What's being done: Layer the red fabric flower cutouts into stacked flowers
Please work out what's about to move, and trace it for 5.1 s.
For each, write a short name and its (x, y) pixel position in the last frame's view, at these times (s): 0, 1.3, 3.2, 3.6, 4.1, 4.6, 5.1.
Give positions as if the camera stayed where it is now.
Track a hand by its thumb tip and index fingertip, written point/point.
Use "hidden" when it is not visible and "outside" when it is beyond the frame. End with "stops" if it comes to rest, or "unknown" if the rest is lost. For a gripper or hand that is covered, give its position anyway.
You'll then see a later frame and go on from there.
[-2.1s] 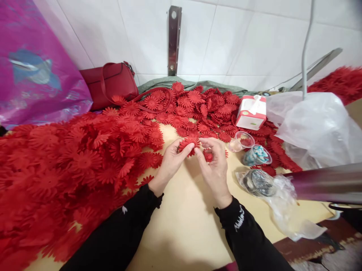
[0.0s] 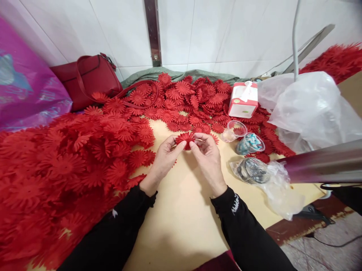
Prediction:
stack of red fabric flower cutouts: (186, 140) (189, 141) (182, 136) (183, 139) (183, 144) (181, 143) (177, 143)
left hand: (189, 142)/(189, 141) (189, 141)/(186, 146) (185, 141)/(177, 127) (185, 138)/(186, 141) (185, 140)/(184, 142) (182, 138)/(180, 143) (170, 132)/(170, 129)
right hand: (191, 143)/(195, 138) (205, 136)/(204, 141) (190, 138)/(188, 144) (188, 140)/(187, 134) (196, 135)/(194, 138) (198, 135)/(197, 141) (213, 128)/(203, 131)

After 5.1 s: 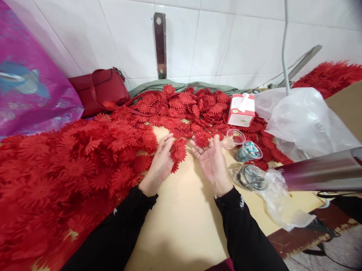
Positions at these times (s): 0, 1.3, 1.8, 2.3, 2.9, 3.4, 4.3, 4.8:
stack of red fabric flower cutouts: (179, 149) (184, 153) (186, 151) (182, 150) (194, 143) (181, 152) stops
left hand: (173, 139)/(173, 136) (188, 148)/(186, 149) (189, 148)/(191, 146) (188, 148)/(186, 150) (187, 149)/(181, 133) (181, 145)/(175, 133) unknown
right hand: (213, 136)/(203, 139) (190, 143)/(194, 157) (190, 147)/(195, 144) (192, 145)/(193, 143) (200, 143)/(200, 141) (186, 142)/(182, 130) (175, 145)/(168, 135) (187, 153)/(186, 154)

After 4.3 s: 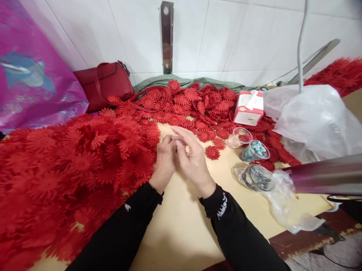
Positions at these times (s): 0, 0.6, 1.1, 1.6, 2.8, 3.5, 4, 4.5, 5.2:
stack of red fabric flower cutouts: (185, 148) (185, 147) (191, 141) (193, 141) hidden (185, 142) (186, 141) (182, 145) (188, 142)
right hand: (181, 142)/(174, 132) (192, 151)/(190, 151) (196, 148)/(194, 148) (199, 145)/(198, 149) (183, 143)/(177, 138) (191, 142)/(197, 135) (214, 134)/(210, 131) (190, 142)/(191, 137) (215, 134)/(219, 132)

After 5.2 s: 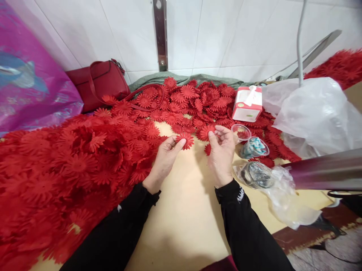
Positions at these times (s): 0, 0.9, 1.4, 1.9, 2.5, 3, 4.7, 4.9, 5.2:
stack of red fabric flower cutouts: (208, 149) (208, 149) (208, 149) (208, 149) hidden hidden (206, 144) (199, 145) (198, 147)
right hand: (212, 132)/(217, 129) (214, 131)/(212, 132) (119, 211)/(119, 205) (171, 142)/(170, 125) (202, 136)/(207, 135) (191, 140)/(186, 132) (211, 138)/(206, 136) (197, 132)/(194, 136) (202, 131)/(196, 142)

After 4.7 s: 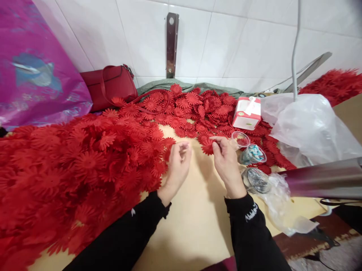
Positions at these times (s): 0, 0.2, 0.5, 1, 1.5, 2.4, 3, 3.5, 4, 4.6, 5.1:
stack of red fabric flower cutouts: (208, 148) (201, 149) (201, 151) (202, 151) (204, 151) (192, 145) (195, 148) (194, 143) (206, 146) (192, 146) (191, 142)
left hand: (190, 149)/(188, 146) (173, 136)/(171, 134) (183, 140)/(182, 139) (203, 159)/(203, 145) (204, 166)/(205, 145) (189, 141)/(188, 144) (191, 144)/(191, 140) (192, 144)/(190, 146) (192, 145)/(190, 142) (193, 145)/(193, 145) (192, 145)/(189, 145)
right hand: (212, 143)/(208, 141) (200, 137)/(197, 140) (205, 136)/(198, 146) (208, 136)/(200, 145) (212, 136)/(199, 151) (190, 146)/(187, 138) (190, 146)/(189, 147) (192, 146)/(192, 134) (202, 141)/(199, 143) (195, 147)/(191, 135) (193, 147)/(196, 139)

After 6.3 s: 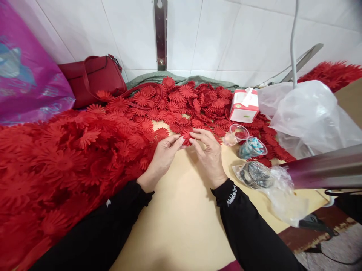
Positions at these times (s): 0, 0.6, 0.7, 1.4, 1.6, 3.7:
right hand: (192, 139)/(189, 136) (192, 140)/(189, 141) (193, 139)/(190, 141) (193, 139)/(191, 142) (193, 140)/(190, 143) (180, 152)/(170, 137)

